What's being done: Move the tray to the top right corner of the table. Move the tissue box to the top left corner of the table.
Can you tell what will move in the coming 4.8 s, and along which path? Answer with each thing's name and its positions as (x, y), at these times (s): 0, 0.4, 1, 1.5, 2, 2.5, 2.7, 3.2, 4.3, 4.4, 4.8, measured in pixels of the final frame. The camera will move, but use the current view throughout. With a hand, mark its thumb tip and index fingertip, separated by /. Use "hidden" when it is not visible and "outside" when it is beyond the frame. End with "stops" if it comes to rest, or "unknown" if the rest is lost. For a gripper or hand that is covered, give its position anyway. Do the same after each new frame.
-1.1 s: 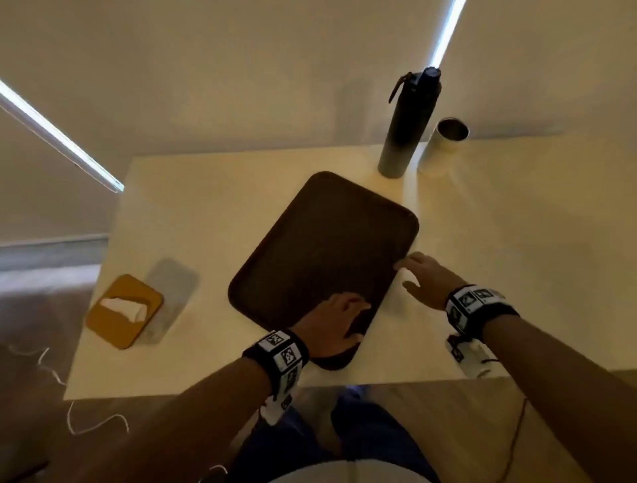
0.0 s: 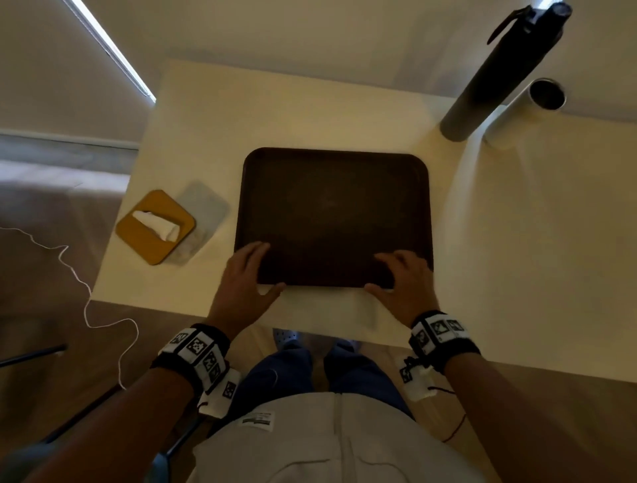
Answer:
dark brown tray: (334, 216) (334, 218) (338, 182) (336, 147) (335, 150) (335, 149) (334, 149) (339, 147) stops
tissue box with wooden lid: (156, 227) (156, 227) (156, 227) (156, 227) (156, 227) (156, 227) (156, 227) (156, 227) (155, 159) (160, 129) (188, 72)
left hand: (282, 283)/(266, 244) (265, 284)/(231, 246) (268, 233)/(238, 200) (267, 193)/(242, 164) (262, 193)/(237, 162) (263, 194)/(239, 164) (265, 191)/(240, 158) (157, 229)/(145, 183) (119, 181)/(138, 132) (124, 150)/(142, 105) (163, 91)/(167, 52)
right hand: (368, 286)/(378, 257) (387, 292)/(430, 255) (388, 251)/(428, 221) (384, 210)/(424, 182) (380, 214)/(422, 189) (381, 214)/(423, 188) (380, 215)/(421, 186) (233, 228)/(242, 174) (154, 190)/(180, 146) (160, 159)/(186, 116) (177, 97)/(211, 65)

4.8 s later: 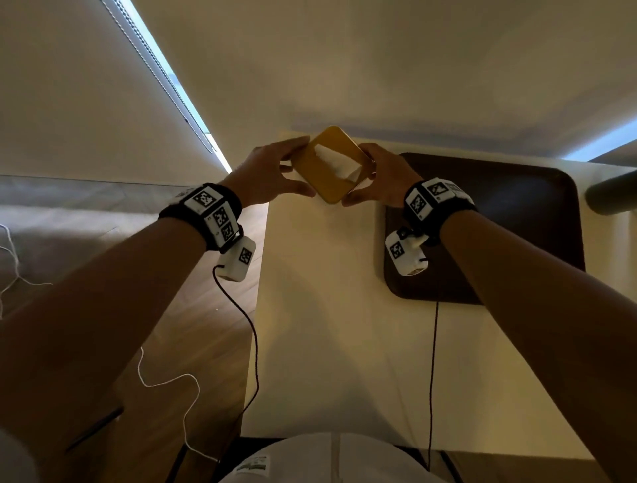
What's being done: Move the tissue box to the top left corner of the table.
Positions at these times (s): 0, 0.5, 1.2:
left hand: (312, 194)/(306, 141) (314, 196)/(306, 147) (306, 197)/(319, 131)
right hand: (337, 205)/(355, 153) (341, 205)/(355, 153) (314, 207)/(371, 170)

